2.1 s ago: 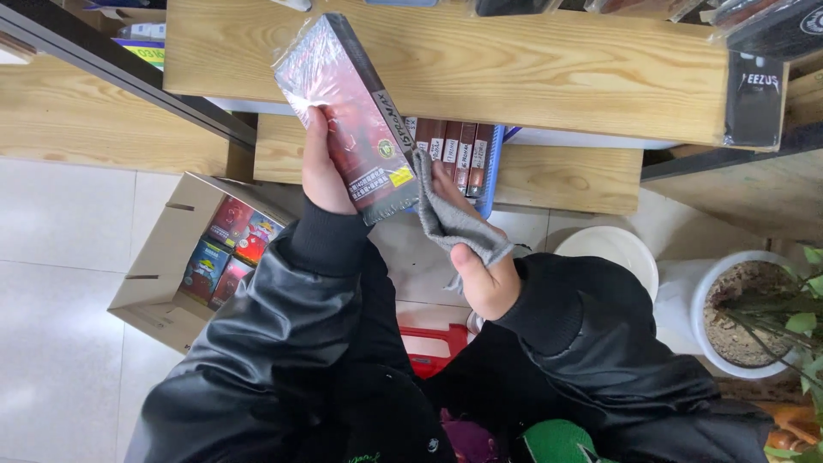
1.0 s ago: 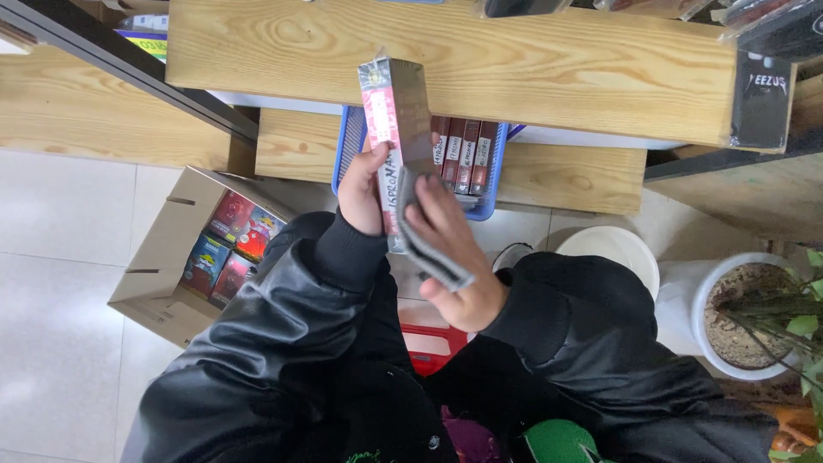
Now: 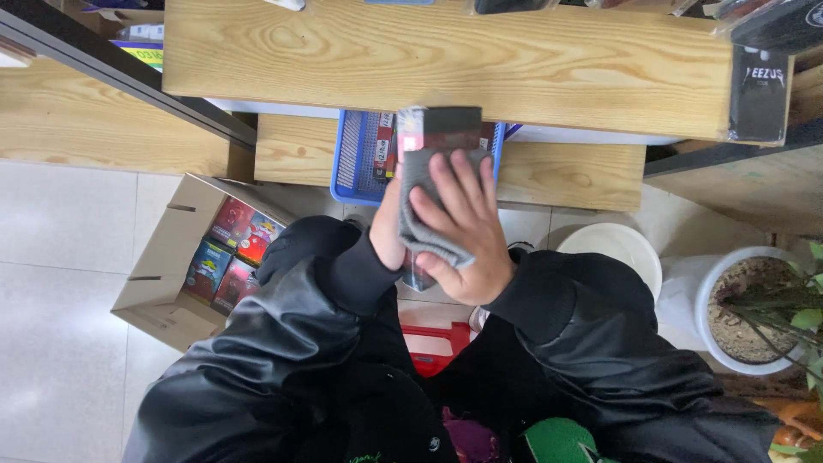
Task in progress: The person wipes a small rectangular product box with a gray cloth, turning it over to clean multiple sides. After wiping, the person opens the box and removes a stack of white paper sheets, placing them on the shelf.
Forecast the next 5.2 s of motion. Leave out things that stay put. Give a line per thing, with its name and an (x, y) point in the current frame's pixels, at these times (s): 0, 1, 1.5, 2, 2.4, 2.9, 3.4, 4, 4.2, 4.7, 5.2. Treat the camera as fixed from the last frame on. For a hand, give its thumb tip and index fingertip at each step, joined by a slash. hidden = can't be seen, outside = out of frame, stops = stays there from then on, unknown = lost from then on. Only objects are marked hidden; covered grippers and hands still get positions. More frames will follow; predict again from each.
red and black screen protector box: (435, 180) (424, 186) (461, 229) (396, 155) (453, 242) (468, 228) (399, 155) (456, 235) (454, 227) (390, 155) (437, 206)
gray cloth: (435, 206) (437, 206) (511, 157) (416, 237) (472, 181) (531, 145) (415, 226) (484, 172) (509, 161) (478, 197) (492, 181)
left hand: (399, 127)/(467, 142) (401, 149)/(445, 143) (470, 194)/(479, 219) (354, 117)/(422, 101) (460, 204)/(481, 216) (443, 193)/(469, 227) (353, 130)/(404, 115) (456, 194)/(480, 212) (446, 201)/(480, 212) (329, 124)/(392, 105) (393, 153)/(435, 162)
right hand: (416, 260)/(409, 192) (419, 260)/(418, 184) (531, 159)/(512, 98) (395, 310)/(375, 241) (461, 223)/(468, 143) (565, 137)/(535, 92) (399, 286)/(390, 218) (479, 197)/(487, 122) (514, 162)/(512, 96) (490, 221)/(474, 159) (483, 234)/(489, 145)

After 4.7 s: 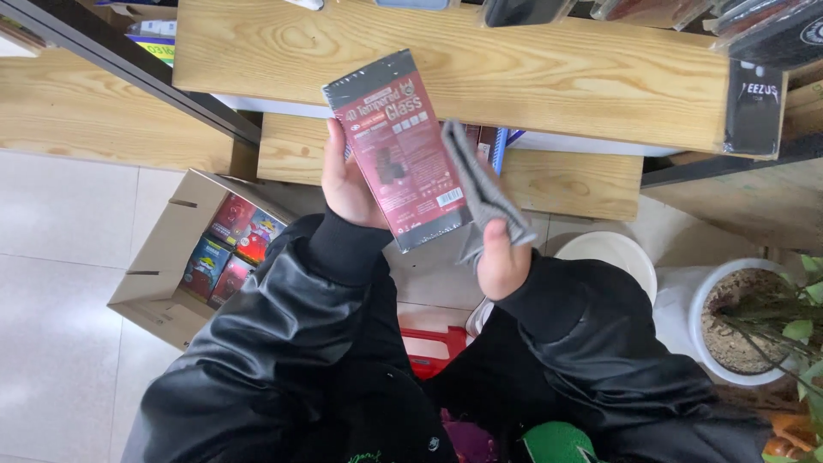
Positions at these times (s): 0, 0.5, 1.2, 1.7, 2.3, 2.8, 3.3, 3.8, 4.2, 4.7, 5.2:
red and black screen protector box: (399, 152) (443, 204) (446, 198) (464, 222) (440, 232) (429, 186) (418, 143) (419, 164) (401, 156) (390, 152) (390, 128)
gray cloth: (484, 195) (499, 179) (507, 168) (523, 148) (461, 183) (512, 160) (529, 160) (522, 171) (501, 199) (483, 209) (503, 188)
left hand: (341, 119)/(402, 103) (401, 150)/(442, 161) (403, 151)/(442, 150) (444, 167)/(483, 182) (423, 161)/(453, 148) (394, 127)/(433, 120) (438, 176)/(421, 182) (452, 194)/(431, 146) (448, 183)/(419, 136) (438, 196)/(423, 163) (385, 148)/(407, 132)
right hand: (495, 219)/(480, 158) (489, 230)/(497, 144) (493, 208)/(507, 135) (529, 173)/(521, 109) (446, 240)/(441, 166) (545, 149)/(529, 124) (555, 150)/(509, 117) (537, 173)/(506, 141) (518, 165)/(480, 134) (500, 185)/(475, 164) (530, 190)/(498, 155)

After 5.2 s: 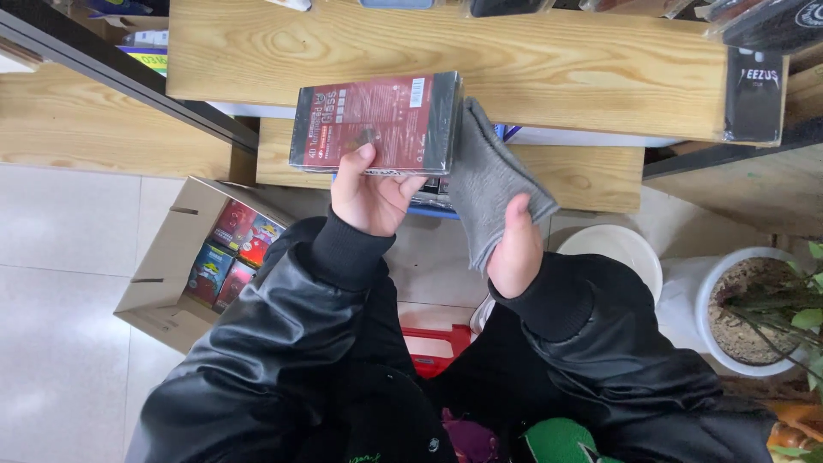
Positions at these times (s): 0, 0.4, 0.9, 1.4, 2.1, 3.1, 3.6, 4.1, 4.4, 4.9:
red and black screen protector box: (377, 126) (416, 162) (363, 132) (359, 136) (394, 156) (461, 176) (443, 183) (444, 180) (444, 175) (449, 170)
gray cloth: (491, 183) (528, 163) (474, 200) (477, 192) (502, 192) (538, 179) (493, 196) (481, 201) (470, 220) (465, 229)
left hand: (372, 146)/(395, 129) (444, 202)/(422, 154) (406, 151)/(380, 110) (408, 153)/(379, 110) (444, 187)/(420, 142) (427, 207)/(452, 148) (445, 191)/(452, 156) (445, 185)/(454, 147) (440, 185)/(453, 147) (435, 187)/(453, 148)
right hand: (516, 183)/(486, 150) (539, 177)/(535, 101) (492, 204)/(460, 163) (509, 180)/(470, 144) (532, 163)/(485, 131) (562, 228)/(549, 138) (498, 250)/(480, 167) (482, 264)/(461, 179) (480, 279)/(448, 203) (458, 290)/(433, 221)

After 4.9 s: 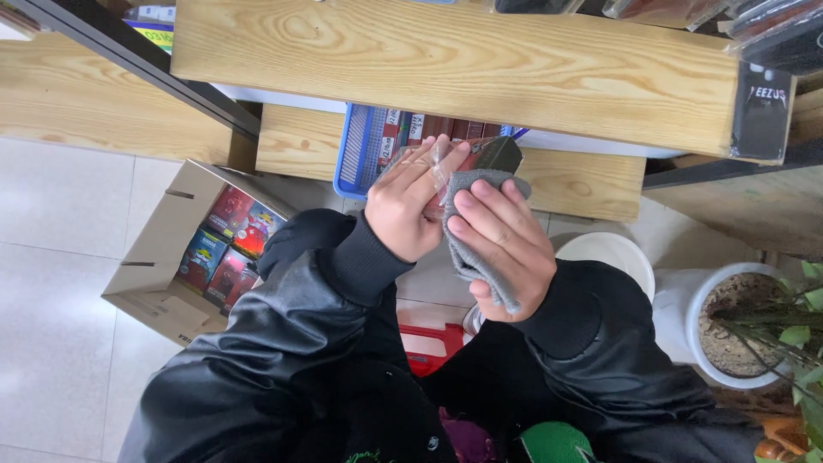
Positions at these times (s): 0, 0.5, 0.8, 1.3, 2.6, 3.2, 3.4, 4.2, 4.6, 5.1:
red and black screen protector box: (463, 171) (456, 195) (452, 199) (476, 193) (450, 176) (417, 179) (422, 176) (437, 187) stops
gray cloth: (481, 231) (498, 211) (494, 212) (563, 173) (504, 197) (494, 204) (474, 186) (476, 180) (471, 186) (472, 195)
left hand: (447, 187)/(470, 149) (455, 190)/(473, 153) (461, 195)/(476, 159) (467, 203)/(474, 162) (456, 197)/(459, 143) (455, 197)/(471, 192) (451, 189)/(469, 192) (442, 186)/(422, 125) (442, 190)/(421, 131) (451, 195)/(429, 119)
right hand: (473, 294)/(448, 222) (488, 270)/(476, 191) (489, 268)/(474, 195) (599, 173)/(567, 139) (495, 170)/(496, 200) (488, 261)/(490, 195) (485, 200)/(470, 162) (481, 206)/(473, 165) (478, 210)/(465, 172) (443, 262)/(433, 198)

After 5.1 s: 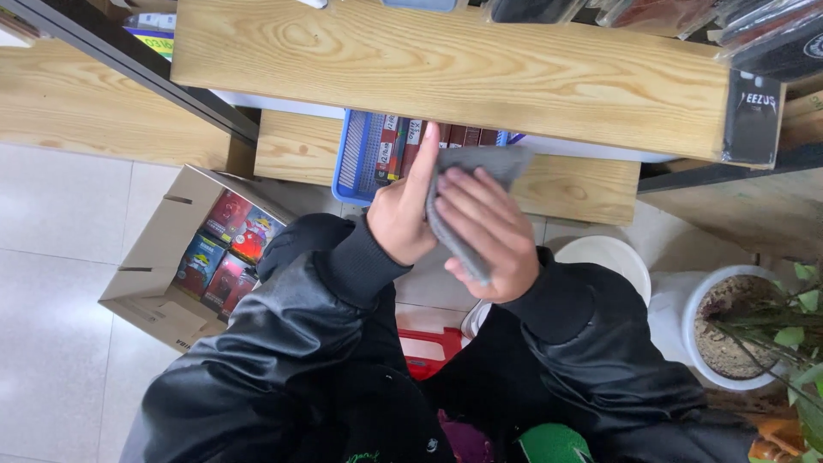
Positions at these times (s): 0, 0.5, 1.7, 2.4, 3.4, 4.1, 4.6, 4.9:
red and black screen protector box: (435, 190) (438, 184) (379, 152) (450, 229) (433, 156) (462, 221) (443, 202) (442, 202)
gray cloth: (469, 199) (492, 178) (442, 214) (516, 167) (431, 225) (588, 131) (646, 101) (641, 104)
left hand: (449, 200)/(427, 125) (446, 202)/(391, 113) (330, 117)/(377, 95) (450, 191)/(463, 147) (386, 130)/(435, 116) (484, 193)/(473, 153) (433, 165)/(437, 138) (433, 164)/(438, 139)
right hand: (442, 266)/(432, 203) (499, 182)/(482, 152) (422, 286)/(404, 218) (549, 162)/(525, 116) (398, 279)/(380, 228) (656, 95)/(612, 83) (630, 127)/(651, 128) (643, 114)/(652, 118)

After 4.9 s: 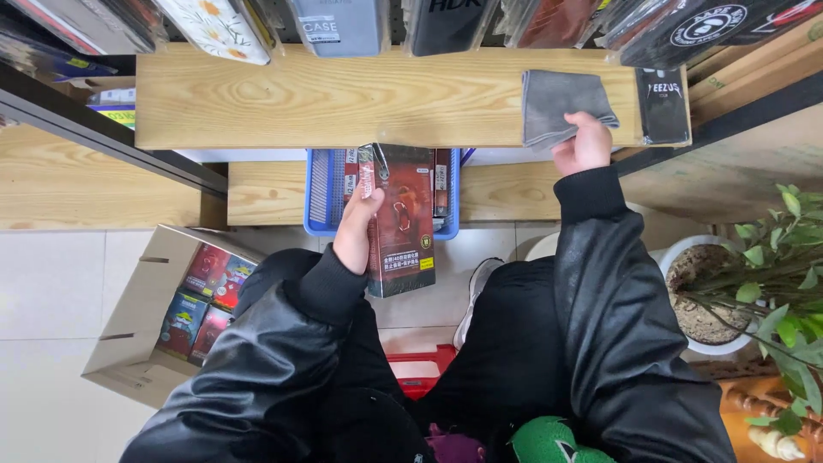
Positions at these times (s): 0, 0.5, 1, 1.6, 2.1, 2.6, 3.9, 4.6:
red and black screen protector box: (399, 219) (395, 216) (394, 208) (411, 153) (396, 153) (397, 156) (412, 144) (438, 181)
gray cloth: (566, 107) (546, 108) (548, 109) (542, 99) stops
left hand: (383, 185)/(387, 163) (377, 181)/(380, 160) (390, 195)/(380, 148) (417, 190)/(430, 104) (410, 189)/(432, 120) (418, 161)/(443, 122) (411, 181)/(409, 100) (423, 212)/(456, 144)
right hand: (568, 115)/(578, 118) (582, 90)/(607, 101) (525, 113)/(536, 95) (465, 137)/(462, 120) (458, 165)/(461, 117) (468, 172)/(463, 119) (460, 170)/(437, 193) (466, 137)/(462, 130)

